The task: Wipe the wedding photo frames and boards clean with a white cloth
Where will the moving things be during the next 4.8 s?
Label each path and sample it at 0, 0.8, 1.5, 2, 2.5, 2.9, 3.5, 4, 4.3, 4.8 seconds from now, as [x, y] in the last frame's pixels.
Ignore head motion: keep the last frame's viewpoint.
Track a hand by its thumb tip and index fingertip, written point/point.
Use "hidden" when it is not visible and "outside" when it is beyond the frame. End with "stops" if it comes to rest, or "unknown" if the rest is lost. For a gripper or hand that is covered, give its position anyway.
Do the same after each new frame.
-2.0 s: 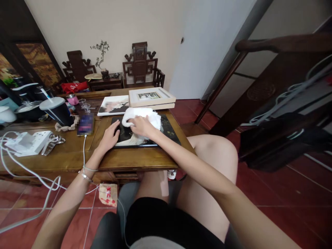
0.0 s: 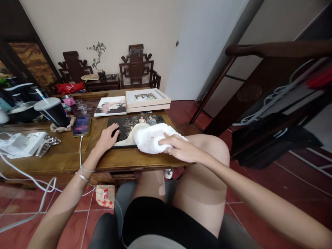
white cloth: [156, 138] [157, 126] [151, 113] [159, 140] [144, 114] [147, 139] [139, 118] [137, 130] [134, 114] [139, 139]
right hand: [164, 147]/[156, 148] [159, 133]/[155, 135] [151, 116]/[147, 118] [164, 152]/[156, 155] [142, 119]/[137, 119] [151, 149]/[143, 152] [136, 127]/[130, 126] [137, 136]/[129, 137] [128, 120]/[124, 119] [143, 148]/[135, 150]

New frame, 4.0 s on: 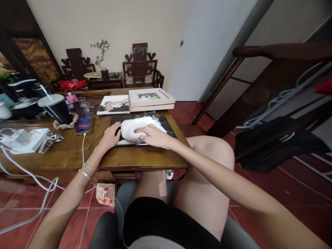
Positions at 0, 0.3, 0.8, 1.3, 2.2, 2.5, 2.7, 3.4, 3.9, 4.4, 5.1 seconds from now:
white cloth: [141, 129] [138, 113] [143, 138] [134, 126] [123, 114] [143, 114] [157, 114] [156, 113] [165, 136] [161, 133] [157, 129]
left hand: [121, 130]/[124, 125] [121, 130]/[123, 125] [119, 130]/[123, 125] [109, 120]/[115, 116] [121, 130]/[122, 125] stops
right hand: [142, 135]/[133, 136] [132, 118]/[127, 117] [148, 148]/[138, 150] [126, 138]/[119, 136] [118, 116]/[116, 117] [137, 116]/[134, 116] [156, 121]/[149, 122] [155, 119]/[151, 120] [170, 150]/[164, 153] unknown

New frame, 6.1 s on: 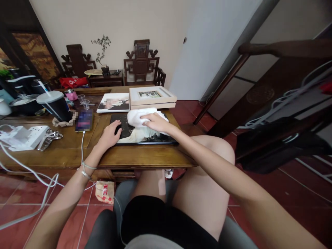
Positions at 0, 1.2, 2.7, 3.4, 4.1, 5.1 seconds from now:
white cloth: [146, 118] [139, 114] [158, 126] [132, 114] [160, 135] [160, 136]
right hand: [145, 122]/[140, 124] [133, 123]/[127, 120] [162, 134]/[157, 137] [136, 115]/[132, 116] [167, 143]/[161, 145] [171, 141]/[169, 146]

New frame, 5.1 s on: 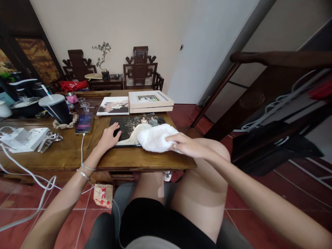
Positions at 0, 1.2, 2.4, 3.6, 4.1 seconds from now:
white cloth: [158, 138] [146, 117] [141, 116] [143, 137] [152, 120]
right hand: [168, 143]/[167, 148] [142, 124]/[136, 123] [136, 125]/[131, 123] [143, 149]/[135, 149] [141, 127]/[136, 125]

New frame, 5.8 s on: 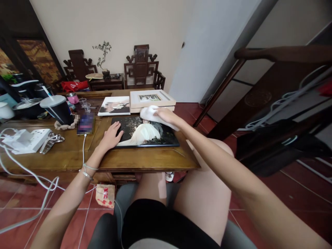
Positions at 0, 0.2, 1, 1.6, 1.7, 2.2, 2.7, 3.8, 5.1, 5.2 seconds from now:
white cloth: [155, 115] [164, 122] [158, 113] [170, 141] [162, 132] [160, 121] [155, 130] [142, 123] [134, 125] [133, 132]
right hand: [154, 116]/[150, 117] [165, 130]/[159, 132] [157, 113]/[154, 115] [176, 150]/[171, 155] [168, 135]/[163, 140] [157, 133]/[151, 133] [156, 132]/[150, 134] [141, 122]/[137, 125] [127, 136]/[122, 135] [131, 143]/[124, 144]

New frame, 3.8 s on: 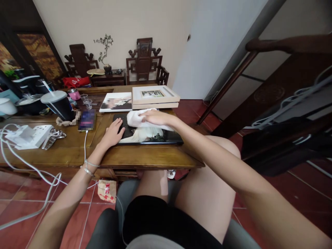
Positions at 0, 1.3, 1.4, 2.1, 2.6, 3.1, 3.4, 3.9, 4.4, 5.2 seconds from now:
white cloth: [145, 119] [136, 121] [135, 129] [134, 113] [147, 113] [162, 137] [157, 113] [167, 133] [163, 114] [164, 134]
right hand: [143, 119]/[139, 121] [129, 133]/[123, 132] [132, 140]/[126, 140] [128, 111]/[128, 113] [145, 111]/[145, 114] [165, 148]/[157, 150] [159, 113]/[156, 116] [171, 148]/[165, 150] [167, 114]/[166, 117] [169, 144]/[165, 148]

